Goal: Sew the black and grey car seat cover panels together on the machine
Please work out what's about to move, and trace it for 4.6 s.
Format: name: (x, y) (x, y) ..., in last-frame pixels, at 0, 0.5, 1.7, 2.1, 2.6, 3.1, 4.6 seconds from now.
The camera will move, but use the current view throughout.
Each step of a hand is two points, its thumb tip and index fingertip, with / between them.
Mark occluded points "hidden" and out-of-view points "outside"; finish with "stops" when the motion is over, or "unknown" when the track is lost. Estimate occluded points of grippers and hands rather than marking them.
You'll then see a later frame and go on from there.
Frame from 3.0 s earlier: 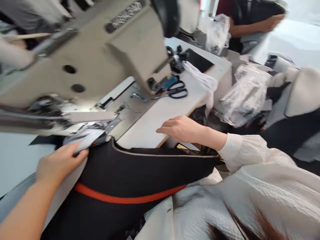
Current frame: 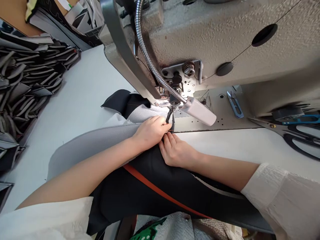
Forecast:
black and grey seat cover with orange stripe: (140, 165) (140, 160) (139, 163) (142, 163) (145, 160) (147, 156) (150, 156)
left hand: (166, 128)/(167, 129) (167, 126)/(167, 127) (154, 131)/(163, 122) (163, 134)/(170, 124) (166, 127)/(170, 120) (161, 124)/(168, 118) (163, 126)/(171, 115)

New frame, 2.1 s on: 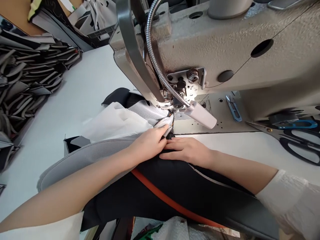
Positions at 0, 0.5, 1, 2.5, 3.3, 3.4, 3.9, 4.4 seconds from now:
black and grey seat cover with orange stripe: (142, 165) (145, 162) (147, 158) (150, 158) (152, 161) stops
left hand: (163, 136)/(170, 126) (166, 129)/(170, 122) (162, 126)/(168, 121) (163, 128)/(171, 117) (165, 128)/(171, 118) (165, 126)/(171, 117) (164, 128)/(170, 118) (163, 131)/(172, 120)
right hand: (174, 155)/(162, 158) (181, 139)/(171, 139) (185, 138)/(172, 138) (189, 133)/(173, 133) (189, 133)/(174, 135) (188, 132)/(174, 133) stops

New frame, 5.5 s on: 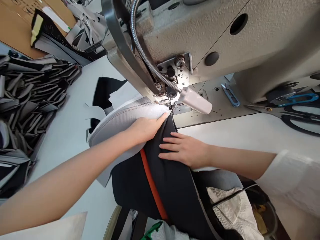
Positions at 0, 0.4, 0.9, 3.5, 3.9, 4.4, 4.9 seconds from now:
black and grey seat cover with orange stripe: (142, 148) (150, 154) (149, 151) (148, 173) (137, 162) stops
left hand: (154, 125)/(165, 112) (163, 123)/(170, 112) (164, 119)/(171, 113) (132, 127)/(135, 129) (132, 118)/(133, 123) (144, 129)/(146, 120) (148, 113)/(148, 113)
right hand: (173, 158)/(160, 155) (188, 146)/(176, 147) (190, 158)/(174, 162) (131, 157)/(125, 155) (129, 156)/(123, 158) (132, 161)/(124, 168) (133, 161)/(126, 167)

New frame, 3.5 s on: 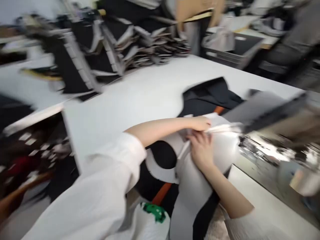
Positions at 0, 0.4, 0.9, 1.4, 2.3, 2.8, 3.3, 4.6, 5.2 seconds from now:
black and grey seat cover with orange stripe: (193, 163) (198, 150) (201, 149) (200, 149) (219, 152) (203, 151) (208, 150) (211, 156) (210, 158)
left hand: (213, 128)/(210, 129) (218, 123)/(212, 125) (215, 135)/(218, 131) (227, 129)/(225, 129) (254, 136)/(248, 134) (234, 150)/(229, 149) (236, 151)/(242, 146) (237, 159)/(231, 152) (228, 152)/(231, 145)
right hand: (193, 142)/(188, 137) (199, 143)/(192, 139) (211, 151)/(204, 150) (207, 151)/(200, 149) unknown

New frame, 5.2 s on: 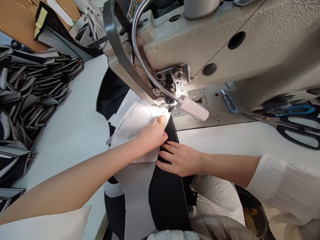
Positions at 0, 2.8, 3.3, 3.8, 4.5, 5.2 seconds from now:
black and grey seat cover with orange stripe: (145, 160) hidden hidden (143, 154) (142, 155) (145, 153)
long white and black fastening strip: hidden hidden hidden (239, 189) (183, 147) (184, 148)
right hand: (168, 165)/(159, 162) outside outside (241, 188)/(229, 176) (181, 139)/(177, 128) (184, 146)/(181, 126)

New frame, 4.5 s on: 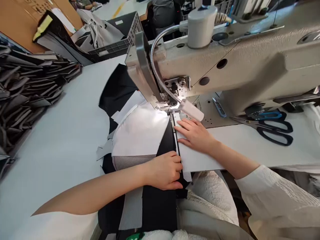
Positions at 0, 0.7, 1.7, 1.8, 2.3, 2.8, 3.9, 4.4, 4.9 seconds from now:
black and grey seat cover with orange stripe: (142, 153) (146, 151) (148, 148) (148, 148) (143, 149) (143, 152) (146, 148) (147, 148) (138, 146)
long white and black fastening strip: (181, 147) (181, 148) (177, 163) (177, 162) (176, 161) hidden hidden hidden (169, 145)
left hand: (182, 188)/(172, 178) (179, 184)/(178, 172) (173, 150)/(170, 151) (168, 139)/(166, 137) (160, 126)/(165, 117) unknown
right hand: (179, 139)/(175, 129) (182, 146)/(178, 127) (172, 148)/(169, 134) (172, 147)/(170, 134) (171, 145)/(170, 134) (169, 149)/(161, 143) (168, 146)/(161, 139) (174, 152)/(174, 153) unknown

